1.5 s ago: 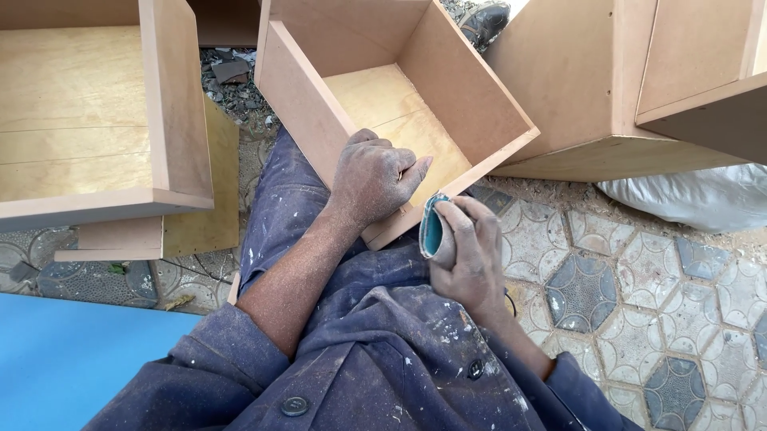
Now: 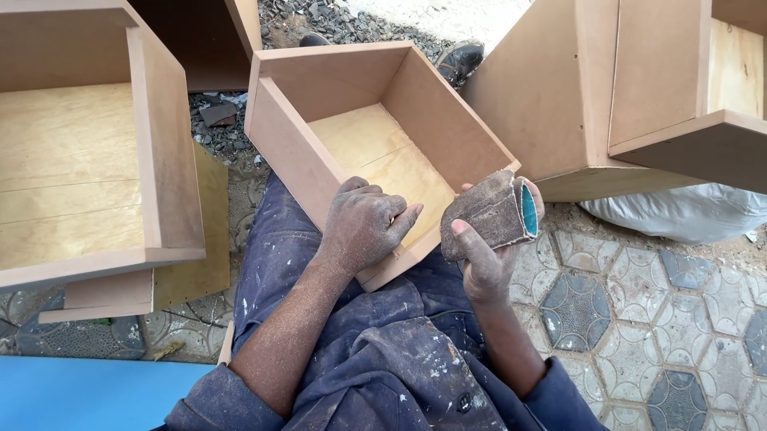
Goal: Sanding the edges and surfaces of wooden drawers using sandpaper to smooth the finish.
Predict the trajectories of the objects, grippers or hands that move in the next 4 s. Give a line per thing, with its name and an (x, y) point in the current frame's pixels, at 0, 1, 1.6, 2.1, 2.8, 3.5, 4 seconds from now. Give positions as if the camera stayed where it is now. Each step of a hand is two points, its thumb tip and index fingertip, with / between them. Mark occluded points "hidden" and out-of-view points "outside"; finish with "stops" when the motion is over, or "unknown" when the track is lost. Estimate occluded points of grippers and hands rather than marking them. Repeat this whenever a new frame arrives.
wooden drawer with plywood bottom: (378, 153) (383, 159) (384, 159) (391, 157) (387, 151) (401, 149) (410, 149)
folded sandpaper with teal backing: (491, 213) (479, 214) (473, 230) (431, 266) (469, 228) (459, 239) (441, 252)
left hand: (416, 207)/(389, 227) (430, 233)/(402, 228) (406, 200)/(411, 191) (405, 198)/(412, 178) (412, 200)/(409, 198) (411, 197)/(410, 196) (418, 203)/(415, 199)
right hand: (455, 224)/(523, 179) (442, 220)/(463, 210) (477, 230)/(460, 208) (465, 262)/(420, 256) (476, 235)/(464, 217) (456, 235)/(467, 219) (443, 252)/(445, 224)

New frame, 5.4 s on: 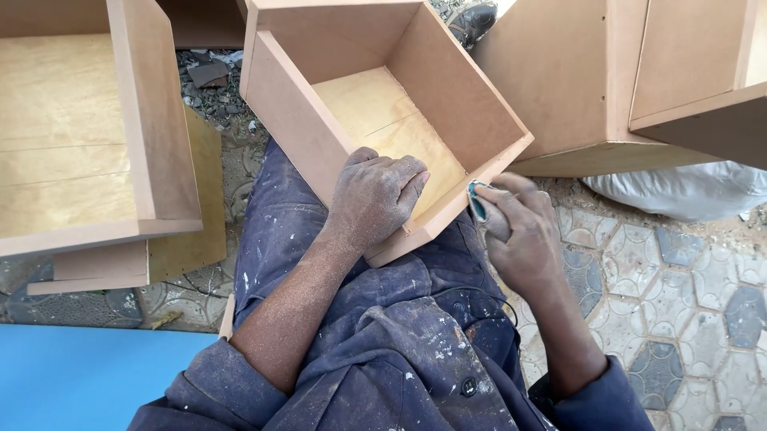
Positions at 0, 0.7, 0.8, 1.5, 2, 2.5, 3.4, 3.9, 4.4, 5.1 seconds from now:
wooden drawer with plywood bottom: (381, 120) (375, 121) (375, 120) (374, 119) (376, 125) (366, 127) (363, 128) (366, 130) (364, 127) (372, 134)
folded sandpaper with teal backing: (484, 206) (460, 248) (462, 242) (474, 219) (447, 242) (439, 234) (479, 245) (430, 259) (473, 274) (448, 265)
left hand: (423, 175)/(417, 179) (422, 178)/(410, 191) (423, 179)/(410, 192) (420, 172)/(405, 192) (412, 159)/(405, 173) (403, 160)/(405, 156) (429, 238)/(410, 208) (418, 188)/(393, 200) (416, 184)/(414, 181) (422, 223)/(415, 216)
right hand: (490, 225)/(475, 188) (461, 253)/(445, 229) (465, 245)/(450, 224) (473, 217)/(467, 197) (450, 236)/(418, 223) (445, 235)/(411, 218) (478, 244)/(468, 215) (421, 253)/(407, 233) (456, 274)/(449, 260) (446, 253)/(440, 236)

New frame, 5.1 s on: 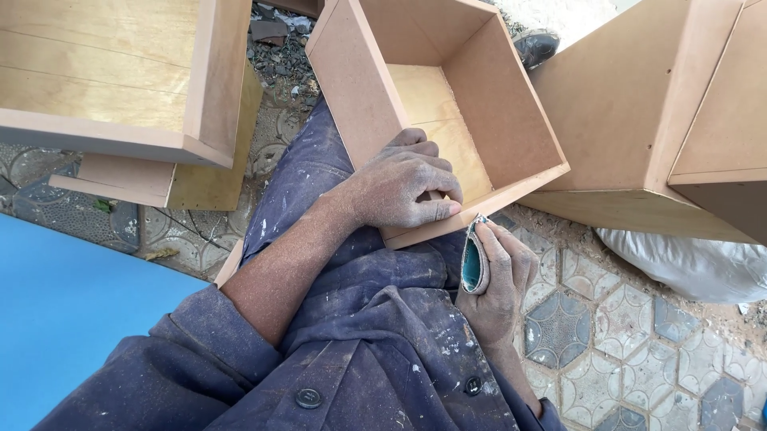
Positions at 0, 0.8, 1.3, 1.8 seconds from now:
folded sandpaper with teal backing: (475, 257) (494, 241) (517, 220) (519, 218)
left hand: (458, 212)/(450, 206) (445, 231)/(459, 216) (442, 272)/(454, 215) (451, 283)/(472, 217)
right hand: (474, 246)/(475, 226) (485, 241)/(499, 210) (510, 256)/(497, 194) (512, 255)/(501, 195)

